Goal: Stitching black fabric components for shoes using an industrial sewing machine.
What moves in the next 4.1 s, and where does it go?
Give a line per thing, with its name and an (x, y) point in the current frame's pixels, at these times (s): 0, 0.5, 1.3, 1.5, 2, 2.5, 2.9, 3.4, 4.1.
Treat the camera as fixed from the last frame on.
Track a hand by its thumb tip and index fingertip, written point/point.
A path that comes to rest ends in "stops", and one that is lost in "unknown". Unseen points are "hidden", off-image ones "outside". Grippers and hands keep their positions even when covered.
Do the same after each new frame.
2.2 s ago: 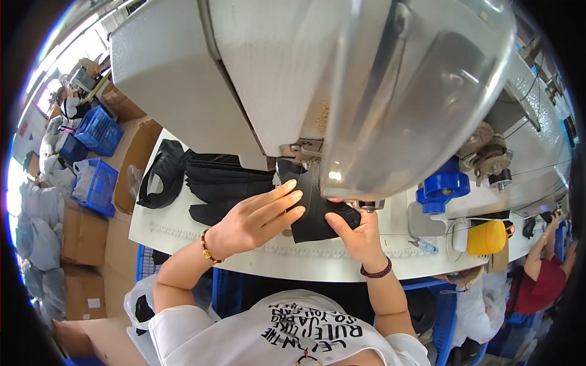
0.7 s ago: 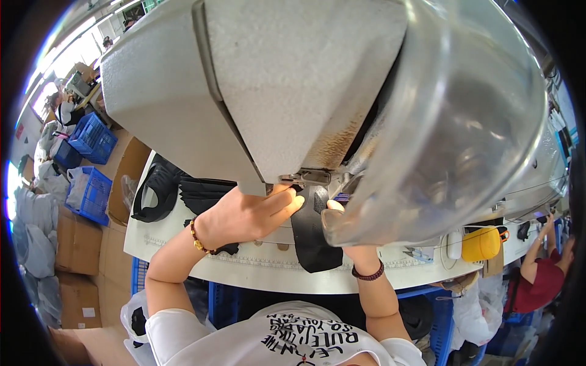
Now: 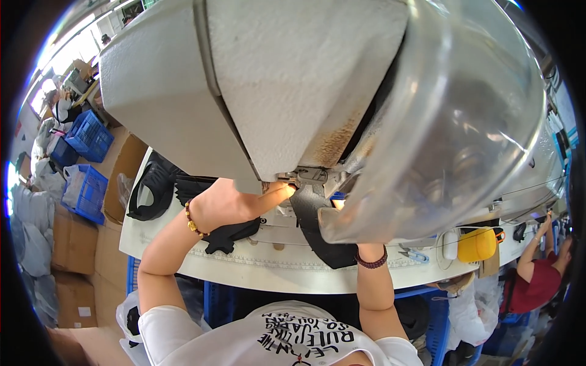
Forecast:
black shoe upper: (313, 220) (303, 195) (215, 158) (195, 149) (151, 131) (153, 179) (153, 187) stops
black fabric overlay piece: (229, 235) (229, 235) (229, 235) (229, 235) (229, 235) (229, 235) (229, 235) (229, 235) (250, 236)
left hand: (274, 197)/(286, 189) (272, 204)/(288, 193) (274, 207)/(284, 193) (267, 155)/(268, 146) (160, 169)/(144, 172) (155, 198)/(143, 197) (254, 229)/(246, 206) (251, 232)/(243, 213) (218, 205)/(211, 187)
right hand: (344, 196)/(352, 181) (313, 221)/(318, 192) (336, 201)/(335, 187) (345, 210)/(345, 200) (379, 227)/(376, 201) (411, 282)/(411, 271) (404, 310)/(417, 302) (394, 322)/(405, 314) (431, 327)/(440, 307)

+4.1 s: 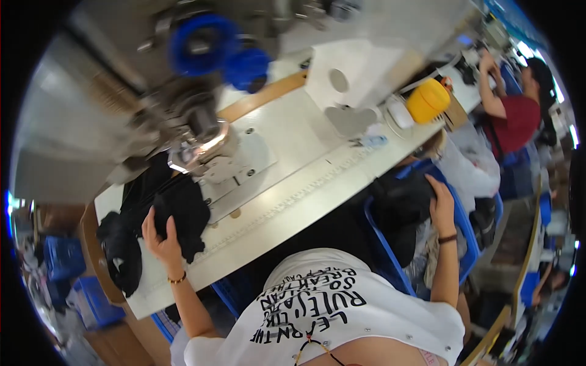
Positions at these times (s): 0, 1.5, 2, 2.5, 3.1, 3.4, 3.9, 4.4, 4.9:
black shoe upper: (403, 194) (275, 212) (222, 181) (217, 206) (229, 186) (234, 197) (233, 197) (230, 190) (241, 195)
black fabric overlay piece: (183, 220) (230, 210) (204, 246) (221, 249) (221, 179) (224, 215) (219, 194) (214, 173) (208, 241)
left hand: (168, 217)/(152, 206) (233, 215)/(224, 196) (177, 224)/(198, 199) (179, 207)/(196, 184) (203, 205)/(196, 181) (201, 198)/(200, 182) (194, 201)/(186, 185) (205, 191)/(202, 177) (206, 208)/(193, 188)
right hand: (435, 199)/(429, 175) (317, 273)/(295, 266) (252, 148)/(242, 133) (227, 182)/(201, 166) (253, 174)/(229, 167) (248, 178)/(241, 174) (246, 175)/(231, 167) (248, 175)/(235, 169) (248, 225)/(222, 215)

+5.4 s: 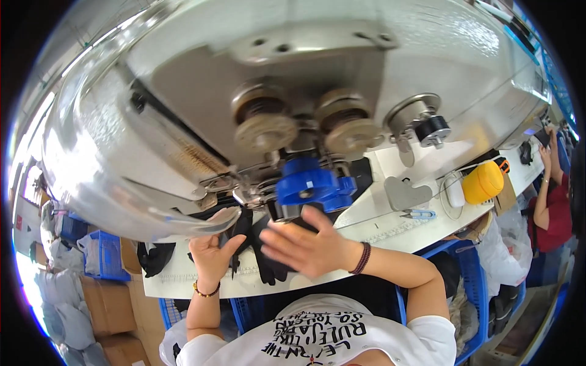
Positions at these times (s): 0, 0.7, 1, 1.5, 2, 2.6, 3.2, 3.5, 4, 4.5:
black shoe upper: (267, 249) (284, 230) (285, 230) (283, 228) (280, 226) (280, 221) (271, 217) (276, 217) (280, 214) (288, 205)
black fabric overlay piece: (236, 252) (257, 206) (258, 202) (247, 197) (203, 232) (199, 230) (246, 212) (197, 232) (197, 244) (256, 193)
left hand: (243, 236)/(229, 213) (268, 222)/(265, 213) (266, 219)/(264, 210) (263, 216)/(262, 204) (263, 214)/(263, 201) (251, 221)/(262, 199) (242, 208)/(249, 198) (246, 221)/(256, 204) (252, 220)/(259, 200) (271, 222)/(267, 201)
right hand: (287, 257)/(268, 244) (313, 223)/(285, 210) (314, 221)/(285, 208) (319, 223)/(288, 207) (318, 218)/(283, 198) (319, 221)/(290, 202) (310, 223)/(283, 207) (312, 221)/(282, 207) (315, 214)/(295, 199) (321, 184)/(310, 167)

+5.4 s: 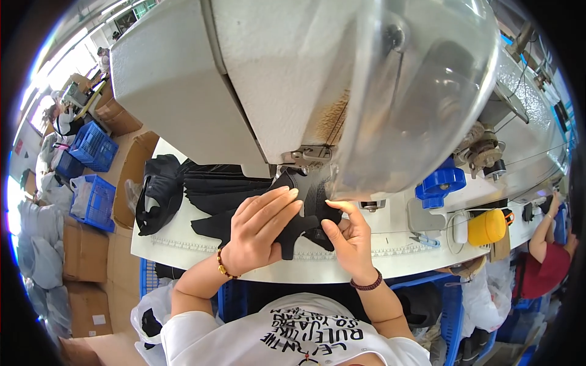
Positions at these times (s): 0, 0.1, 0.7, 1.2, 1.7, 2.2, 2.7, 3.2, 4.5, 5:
black shoe upper: (318, 201) (319, 200) (320, 198) (321, 191) (317, 196) (317, 192) (323, 191) (320, 189) (322, 188) (315, 196)
black fabric overlay piece: (293, 224) (305, 229) (306, 232) (309, 219) (289, 192) (289, 190) (289, 183) (300, 193) (285, 180) (299, 176)
left hand: (278, 228)/(293, 203) (284, 232)/(301, 209) (294, 227)/(304, 213) (288, 225)/(304, 203) (297, 232)/(310, 218) (298, 231)/(311, 217) (298, 217)/(312, 202) (295, 209)/(314, 190) (300, 210)/(306, 191) (288, 202)/(305, 182)
right hand: (322, 224)/(324, 205) (323, 223)/(327, 203) (321, 230)/(328, 216) (324, 223)/(329, 206) (328, 225)/(335, 203) (327, 228)/(331, 210) (332, 213)/(333, 206) (331, 206)/(331, 199) (334, 222)/(326, 212) (341, 206)/(331, 194)

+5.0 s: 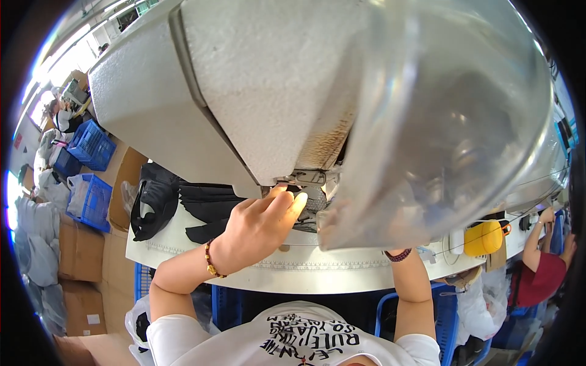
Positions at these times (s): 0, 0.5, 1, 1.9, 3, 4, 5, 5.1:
black shoe upper: (310, 209) (305, 214) (305, 222) (313, 228) (319, 238) (310, 238) (324, 236) (320, 238)
black fabric overlay piece: (295, 189) hidden hidden hidden hidden hidden hidden (274, 197)
left hand: (283, 215)/(301, 196) (275, 201)/(295, 192) (279, 214)/(296, 201) (290, 217)/(299, 205) (293, 210)/(296, 198) (277, 207)/(293, 196) (279, 209)/(286, 198) (252, 180)/(251, 169)
right hand: (337, 219)/(327, 207) (338, 230)/(330, 216) (331, 216)/(322, 206) (330, 221)/(332, 219) (317, 212)/(321, 203) (331, 211)/(318, 191) (321, 198)/(310, 180) (331, 208)/(325, 187)

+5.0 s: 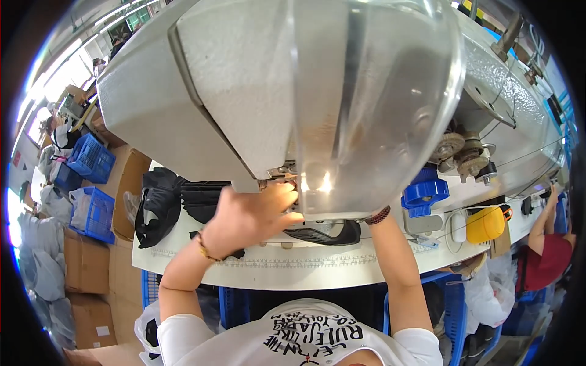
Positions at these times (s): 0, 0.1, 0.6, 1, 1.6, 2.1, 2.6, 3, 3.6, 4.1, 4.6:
black shoe upper: (325, 231) (321, 233) (320, 214) (319, 212) (317, 210) (315, 207) (313, 207) (307, 211) (297, 207) hidden hidden
black fabric overlay piece: hidden (273, 196) (298, 250) (304, 252) (286, 250) (298, 253) (294, 246) (274, 234) (266, 232) hidden hidden
left hand: (279, 206)/(284, 194) (251, 180)/(249, 169) (287, 225)/(296, 210) (290, 228)/(298, 211) (284, 222)/(293, 212) (288, 224)/(295, 218) (286, 217)/(303, 203) (275, 209)/(294, 196) (266, 242)/(287, 203) (284, 209)/(288, 199) (284, 223)/(292, 205)
right hand: (320, 194)/(308, 177) (330, 203)/(322, 183) (337, 221)/(321, 206) (338, 216)/(320, 201) (334, 211)/(318, 201) (337, 209)/(321, 197) (334, 212)/(325, 201) (325, 210)/(321, 201) (324, 222)/(312, 197) (329, 214)/(319, 196) (325, 216)/(315, 204)

